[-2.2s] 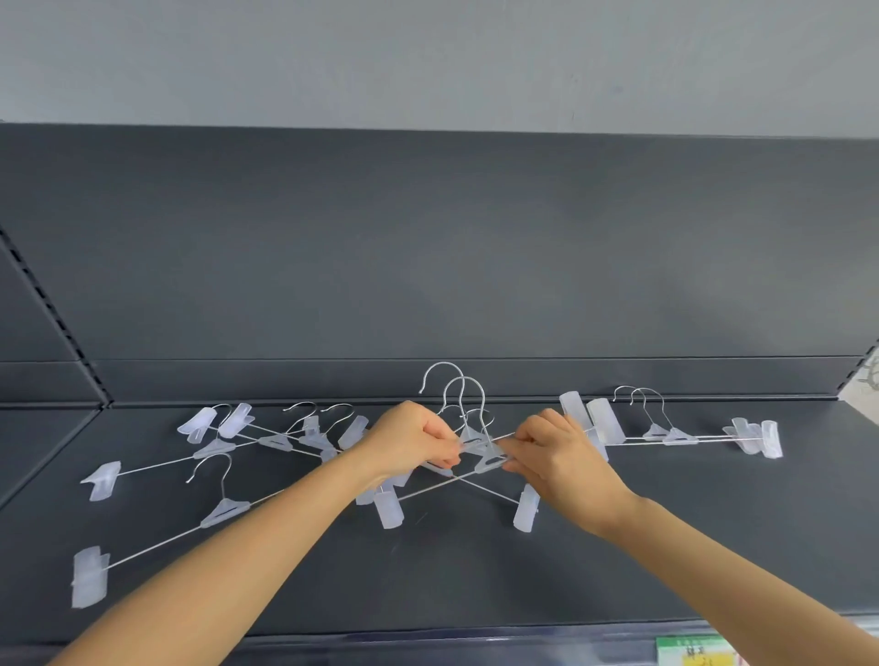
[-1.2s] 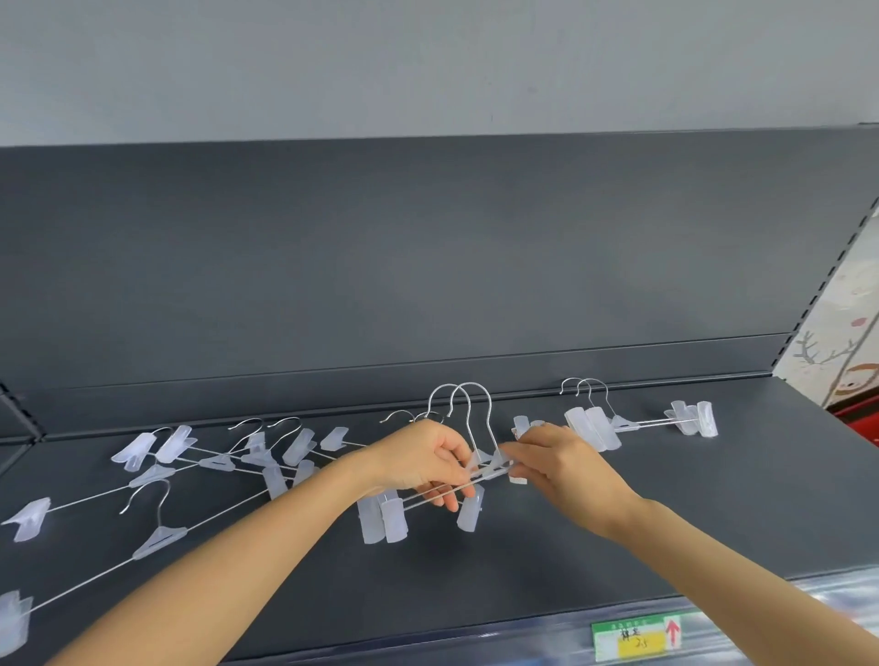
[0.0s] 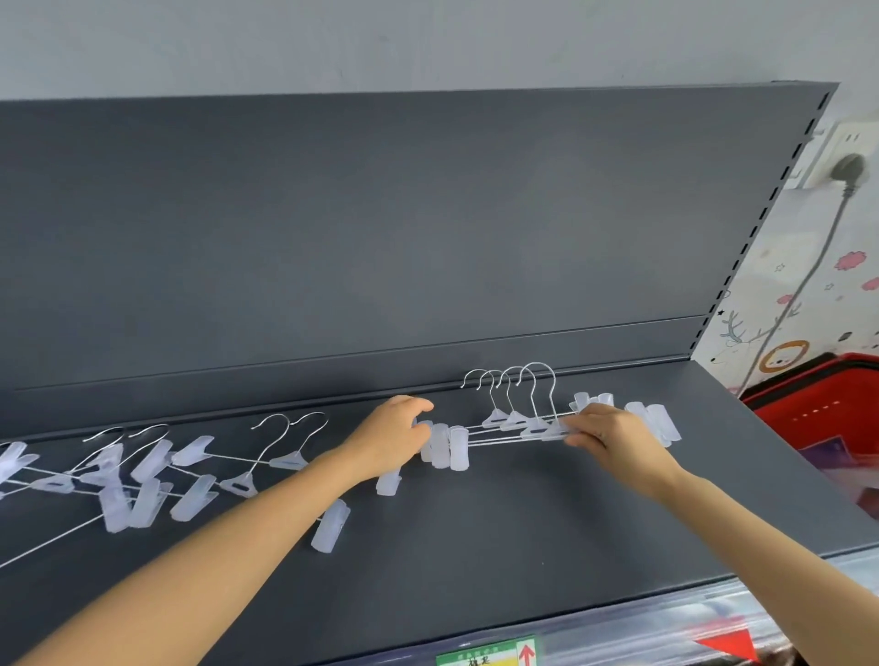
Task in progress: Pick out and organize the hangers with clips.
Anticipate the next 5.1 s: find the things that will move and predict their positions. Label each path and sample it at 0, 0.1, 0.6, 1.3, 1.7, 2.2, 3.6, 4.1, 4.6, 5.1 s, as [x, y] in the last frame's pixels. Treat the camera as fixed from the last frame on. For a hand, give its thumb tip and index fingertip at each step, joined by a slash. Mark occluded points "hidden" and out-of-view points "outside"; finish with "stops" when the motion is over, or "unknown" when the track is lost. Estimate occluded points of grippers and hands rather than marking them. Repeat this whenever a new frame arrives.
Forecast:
left hand: [421, 421]/[431, 400] [441, 425]/[435, 404] [428, 418]/[439, 414] [454, 412]/[439, 437] [452, 417]/[446, 434] [415, 424]/[443, 426] [477, 447]/[457, 404] [411, 442]/[400, 387] [223, 488]/[229, 424] [120, 531]/[148, 468]
right hand: [574, 433]/[578, 445] [570, 430]/[578, 444] [569, 441]/[582, 450] [573, 432]/[583, 445] [572, 434]/[589, 451] [583, 424]/[599, 440] [543, 441]/[559, 399] [480, 425]/[487, 397] [327, 462]/[343, 451] [267, 466]/[284, 483]

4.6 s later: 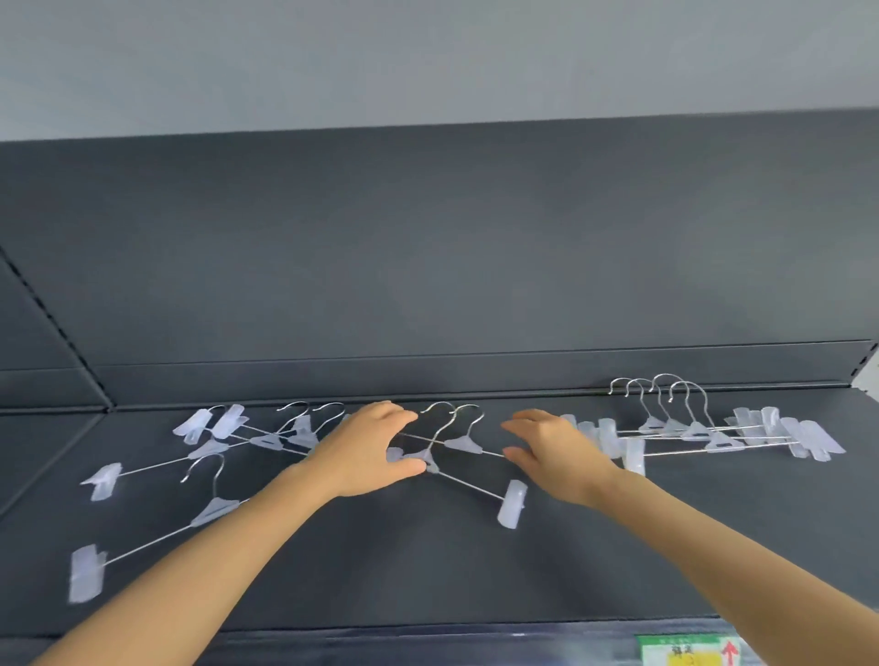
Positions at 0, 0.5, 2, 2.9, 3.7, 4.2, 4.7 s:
clear clip hanger with metal hook: [464, 444] [460, 444] [506, 414] [454, 444] [463, 457] [449, 451] [455, 440]
clear clip hanger with metal hook: [422, 460] [422, 460] [432, 461] [446, 461] [452, 465] [462, 461] [475, 440]
left hand: [429, 457]/[421, 404] [340, 484]/[350, 436] [422, 455]/[422, 457] [436, 457]/[436, 456] [407, 435]/[430, 449] [391, 430]/[391, 452] [380, 421]/[386, 431]
right hand: [510, 446]/[516, 439] [451, 445]/[467, 462] [519, 416]/[511, 425] [463, 457]/[468, 454] [489, 470]/[486, 483] [484, 460]/[482, 471] [508, 446]/[508, 458]

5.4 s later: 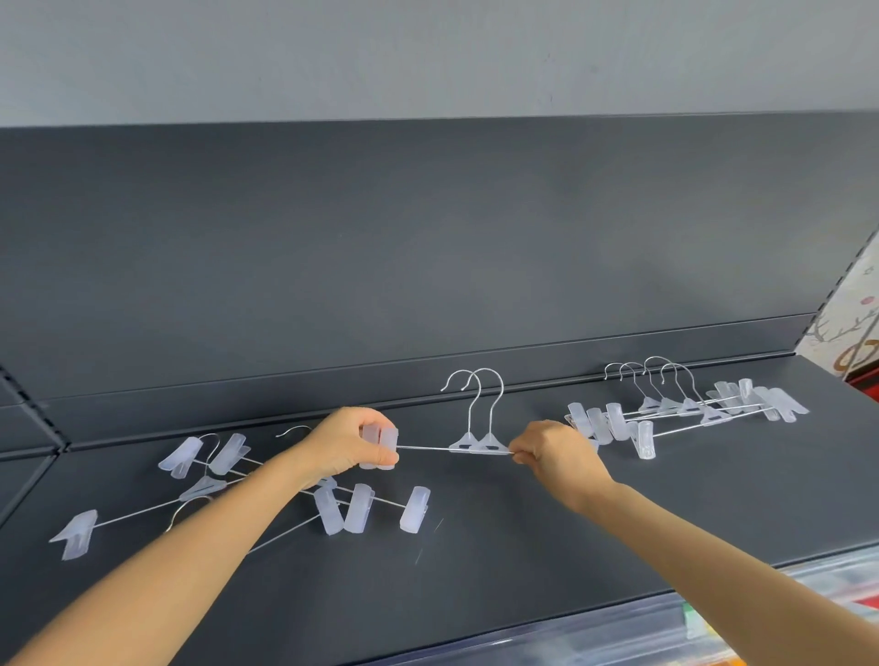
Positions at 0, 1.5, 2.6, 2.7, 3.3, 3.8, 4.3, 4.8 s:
clear clip hanger with metal hook: [467, 444] [462, 441] [736, 449] [770, 443] [758, 424] [755, 422] [741, 423] [741, 422]
clear clip hanger with metal hook: [489, 445] [480, 449] [747, 458] [779, 451] [764, 430] [759, 426] [746, 427] [746, 427]
left hand: [394, 464]/[393, 449] [394, 458]/[406, 429] [618, 470]/[598, 393] [638, 468]/[611, 389] [661, 461]/[626, 388] [682, 461]/[634, 398] [672, 443]/[633, 408] [681, 425]/[643, 395]
right hand: [531, 454]/[534, 466] [465, 449]/[473, 461] [748, 458]/[771, 468] [775, 451]/[817, 465] [774, 428]/[794, 436] [758, 426]/[780, 428] [754, 423]/[767, 428] [794, 417]/[788, 378]

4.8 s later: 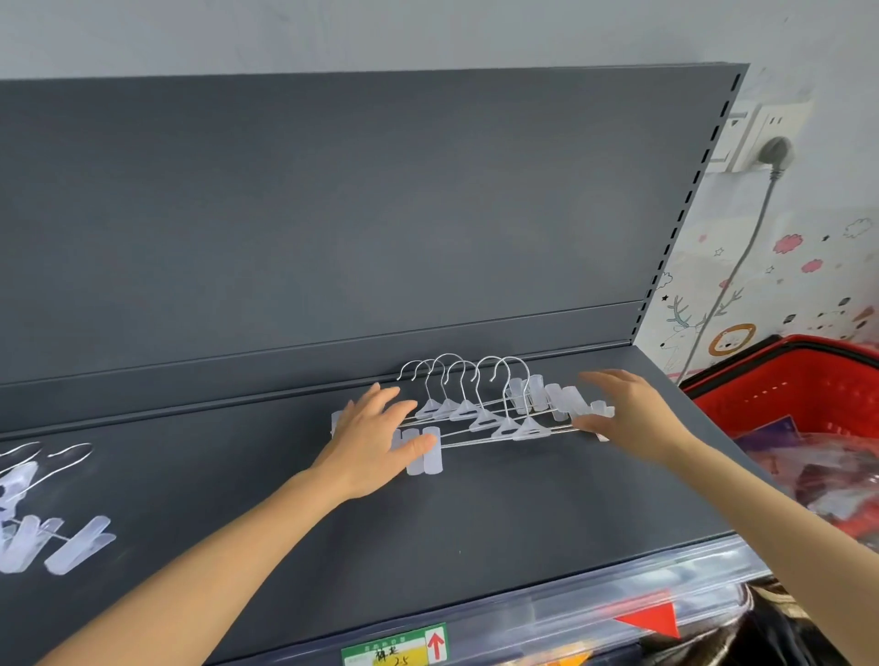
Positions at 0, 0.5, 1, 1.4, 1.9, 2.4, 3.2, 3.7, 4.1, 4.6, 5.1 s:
clear clip hanger with metal hook: outside outside outside outside outside outside outside outside outside outside [39, 467]
left hand: [429, 434]/[414, 398] [441, 441]/[417, 402] [433, 468]/[399, 389] [398, 472]/[396, 405] [418, 483]/[409, 403] [419, 491]/[402, 400] [312, 484]/[300, 392] [20, 535]/[34, 442] outside outside outside
right hand: [571, 419]/[581, 375] [592, 416]/[585, 392] [546, 414]/[539, 386] [508, 454]/[479, 446] [517, 456]/[483, 447] [502, 450]/[484, 440] [355, 463]/[362, 428] [118, 498]/[145, 456] outside/[31, 514] outside [15, 475]/[6, 483]

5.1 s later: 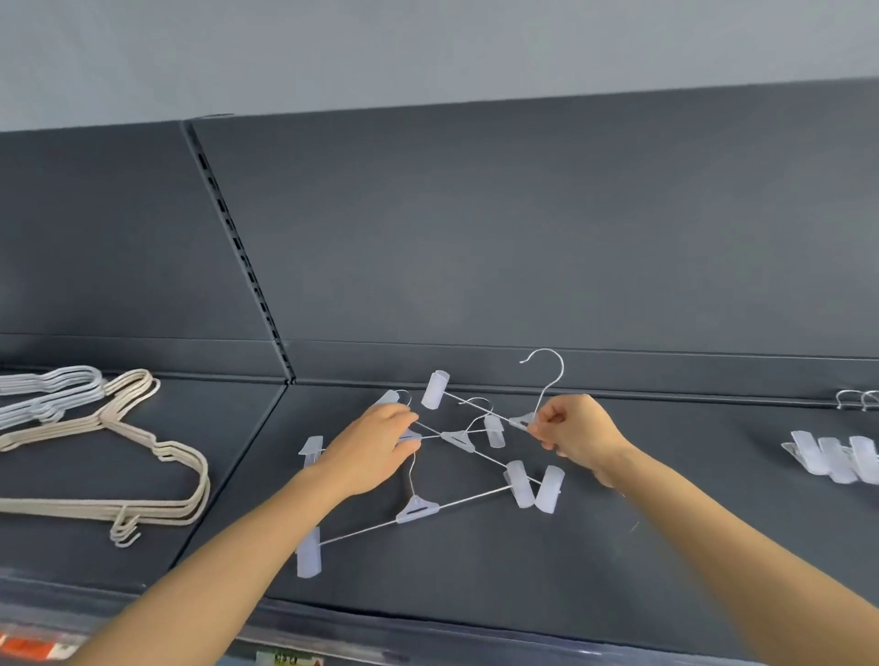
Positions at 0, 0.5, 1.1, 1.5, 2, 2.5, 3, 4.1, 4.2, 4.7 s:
clear clip hanger with metal hook: [526, 423] [575, 433] [523, 440] [480, 444] [492, 448] [528, 450] [608, 482] outside outside outside
clear clip hanger with metal hook: [459, 439] [467, 435] [429, 412] [436, 435] [473, 442] [506, 443] [586, 468] outside outside outside
left hand: [416, 435]/[416, 417] [467, 435]/[449, 434] [408, 418]/[420, 422] [422, 446]/[429, 438] [458, 456]/[467, 446] [448, 451]/[451, 446] [476, 469]/[488, 413] [853, 549]/[819, 459] [873, 555]/[836, 463] outside
right hand: [537, 428]/[541, 434] [579, 440]/[579, 450] [525, 439]/[528, 448] [491, 437]/[484, 446] [502, 439]/[501, 435] [538, 447]/[542, 467] [623, 481]/[622, 503] outside outside outside

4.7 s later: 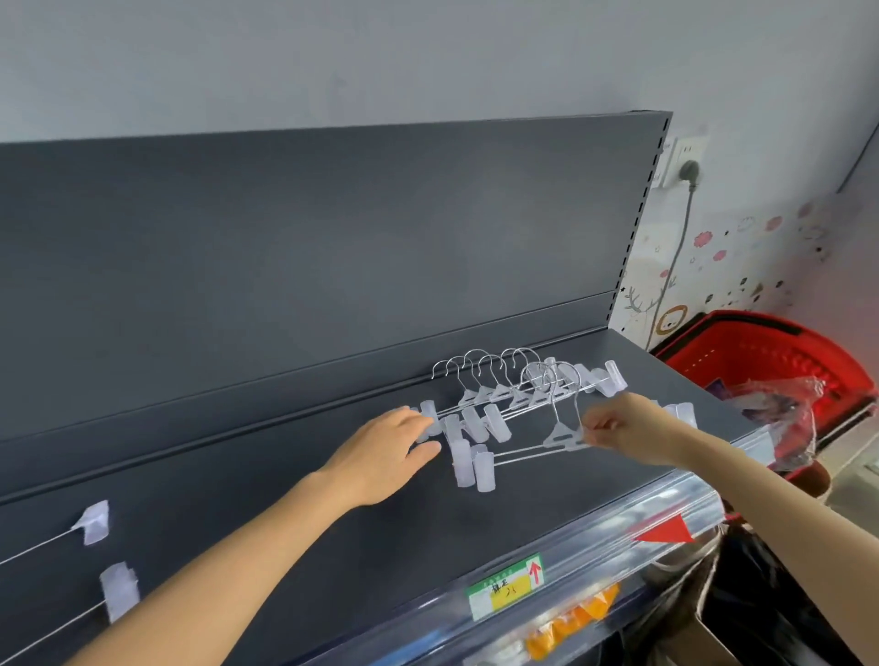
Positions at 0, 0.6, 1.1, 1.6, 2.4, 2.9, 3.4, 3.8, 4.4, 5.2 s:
clear clip hanger with metal hook: [578, 439] [610, 397] [603, 400] [599, 416] [599, 423] [601, 424] [601, 424] [601, 424] hidden hidden
clear clip hanger with metal hook: [559, 435] [593, 397] [586, 400] [579, 416] [576, 414] [576, 414] [576, 414] [576, 414] hidden hidden
left hand: [438, 441]/[431, 424] [505, 392]/[493, 408] [525, 409]/[506, 422] [517, 409]/[507, 416] [543, 421]/[509, 405] [504, 412]/[480, 378] [422, 462]/[389, 420] [254, 565]/[217, 510] outside outside
right hand: [586, 433]/[612, 445] [612, 390]/[622, 398] [604, 395]/[628, 396] [605, 405]/[614, 413] [598, 429]/[585, 409] [576, 390]/[567, 368] [488, 413]/[475, 401] [360, 493]/[350, 465] [73, 634]/[87, 603] outside

